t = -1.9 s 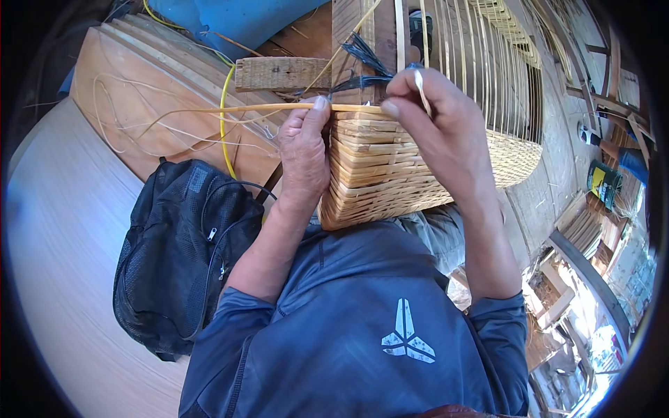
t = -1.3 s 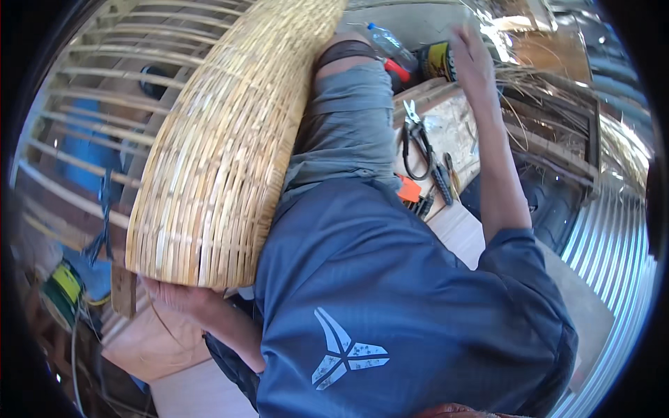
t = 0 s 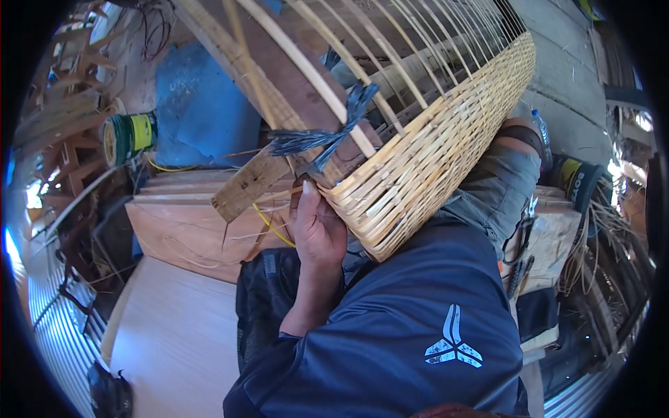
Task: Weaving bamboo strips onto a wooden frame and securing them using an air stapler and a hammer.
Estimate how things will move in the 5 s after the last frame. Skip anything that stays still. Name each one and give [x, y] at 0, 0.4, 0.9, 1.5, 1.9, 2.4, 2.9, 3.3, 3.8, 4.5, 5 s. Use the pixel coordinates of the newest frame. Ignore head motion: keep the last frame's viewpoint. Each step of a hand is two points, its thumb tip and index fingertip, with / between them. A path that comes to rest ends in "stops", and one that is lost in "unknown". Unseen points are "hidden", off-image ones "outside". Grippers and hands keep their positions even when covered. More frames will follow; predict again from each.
wooden frame with woven bamboo: [387, 94] [387, 68] stops
orange air stapler: hidden [529, 283] [549, 193] [525, 175] [534, 195] [537, 201] [528, 200] [528, 199] [533, 208] [578, 217] hidden
long bamboo strip: [282, 194] [266, 190] [264, 208] [263, 206] [261, 207] [261, 206] [259, 207] [260, 204] [259, 209] [265, 200] [265, 214]
left hand: [303, 184]/[309, 162] [311, 181]/[310, 164] [315, 176]/[318, 172] [313, 177]/[316, 172] [316, 177]/[318, 169] [315, 176]/[317, 169] [317, 176]/[319, 171] [317, 175]/[319, 168] [319, 175]/[321, 169] [295, 190]/[324, 165] [304, 212]/[321, 208]
right hand: [509, 180]/[501, 156] [518, 281]/[525, 268] [528, 259]/[533, 200] [501, 237]/[501, 196] [558, 231]/[537, 195] [564, 236]/[548, 185] [546, 243]/[539, 179] [543, 250]/[540, 178] [557, 275]/[516, 188] [559, 244]/[566, 228] [519, 257]/[528, 248]

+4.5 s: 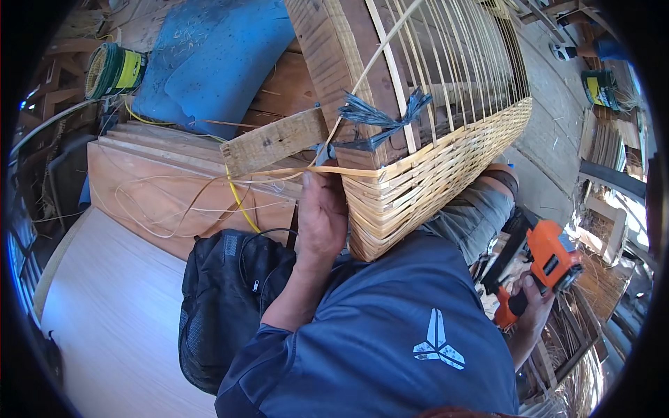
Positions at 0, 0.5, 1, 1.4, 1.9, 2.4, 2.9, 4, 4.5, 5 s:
wooden frame with woven bamboo: [426, 94] [426, 94] [426, 94] [426, 94] [439, 96] [448, 96] [435, 81] [443, 88] [452, 76] [441, 87]
long bamboo strip: [287, 171] [282, 187] [282, 187] [282, 187] [286, 189] [288, 179] [281, 177] [249, 168] [276, 150] [249, 156]
left hand: [304, 173]/[341, 156] [297, 199]/[313, 199] [285, 214]/[279, 217] [323, 214]/[310, 190] [327, 188]/[346, 147] [355, 156]/[382, 159] [359, 157]/[373, 160] [360, 153]/[377, 162] [363, 143]/[401, 148] [359, 143]/[384, 150]
right hand: [524, 277]/[530, 266] [472, 289]/[481, 282] [503, 256]/[507, 252] [494, 179]/[497, 171] [478, 184]/[483, 173] [481, 194]/[485, 178] [477, 186]/[480, 176] [480, 186]/[484, 175] [470, 191]/[479, 171] [479, 183]/[483, 172]

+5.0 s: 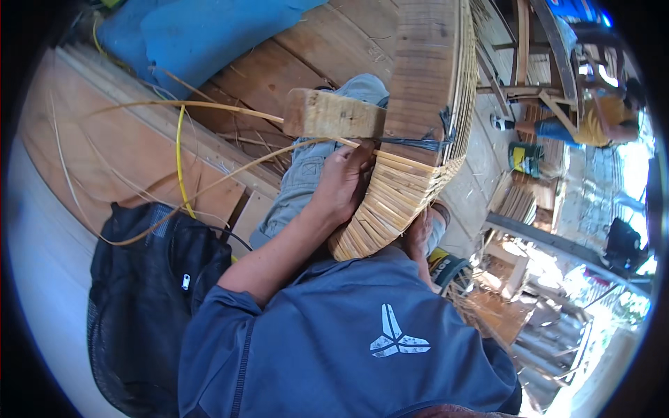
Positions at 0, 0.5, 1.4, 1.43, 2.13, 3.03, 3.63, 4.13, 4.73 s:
wooden frame with woven bamboo: [429, 120] [401, 108] [458, 149] [457, 150] [456, 153] [450, 153] [463, 153] [460, 150] [459, 146]
long bamboo strip: [246, 111] [482, 258] [482, 258] [482, 258] [482, 258] [462, 266] [437, 264] [424, 249] [454, 231]
left hand: [365, 139]/[380, 153] [384, 241]/[364, 182] [452, 265]/[462, 248] [451, 266]/[461, 250] [444, 276]/[458, 261] [427, 164]/[474, 142] [422, 153]/[468, 136] [424, 153]/[466, 136] [419, 158]/[461, 142]
right hand: [417, 209]/[421, 200] [415, 211]/[422, 204] [467, 273]/[474, 265] [464, 273]/[475, 267] [462, 268]/[475, 267] [431, 242]/[430, 229] [424, 234]/[419, 233] [420, 221]/[425, 216] [419, 224]/[418, 222]

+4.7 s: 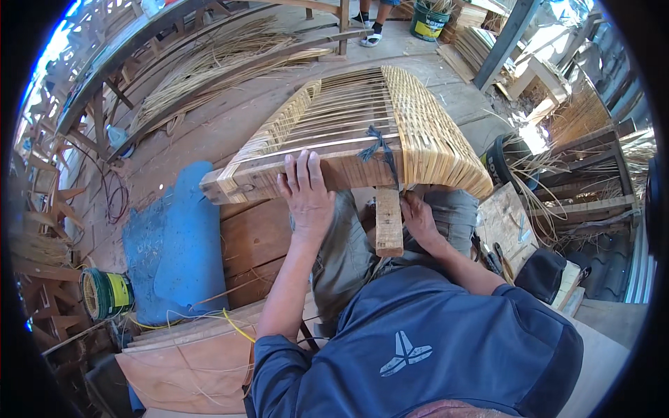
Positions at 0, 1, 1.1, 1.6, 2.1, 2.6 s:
wooden frame with woven bamboo: [353, 125] [352, 122] [353, 121] [352, 119] [359, 123] [354, 82]
long bamboo strip: [402, 186] [402, 183] [404, 183] [404, 186] [413, 217] [413, 217]
left hand: [326, 190]/[315, 155] [326, 178]/[333, 153] [326, 178]/[334, 153] [326, 177]/[334, 153] [318, 177]/[326, 149] [260, 124]/[247, 60]
right hand: [401, 202]/[400, 201] [391, 214]/[394, 214] [392, 216]/[393, 214] [391, 227]/[390, 217] [474, 197]/[492, 176] [481, 130]/[510, 75]

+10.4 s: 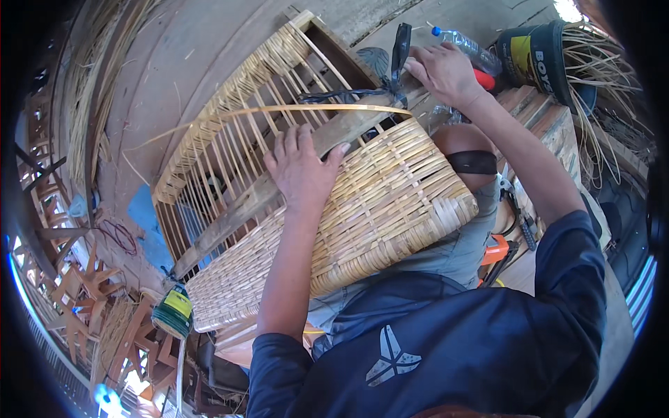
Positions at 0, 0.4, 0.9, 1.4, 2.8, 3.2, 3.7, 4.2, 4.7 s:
wooden frame with woven bamboo: [308, 178] [302, 178] [280, 203] [253, 224] [270, 199] [273, 192] stops
long bamboo strip: [277, 108] [277, 108] [277, 108] [277, 108] [277, 108] [252, 117] [274, 142] [228, 199] [355, 82]
left hand: [338, 148]/[309, 127] [322, 152]/[304, 130] [176, 298]/[177, 292] [161, 277]/[163, 280] [288, 227]/[264, 207] [324, 132]/[319, 113] [207, 232]/[204, 242] [299, 226]/[281, 229] [212, 193]/[210, 202]
right hand: [410, 62]/[414, 54] [388, 52]/[395, 49] [421, 53]/[422, 46] [445, 50]/[449, 43] [390, 76]/[390, 67] [352, 111]/[353, 105] [352, 127]/[361, 133] [319, 216]/[309, 187] [523, 64]/[515, 64]

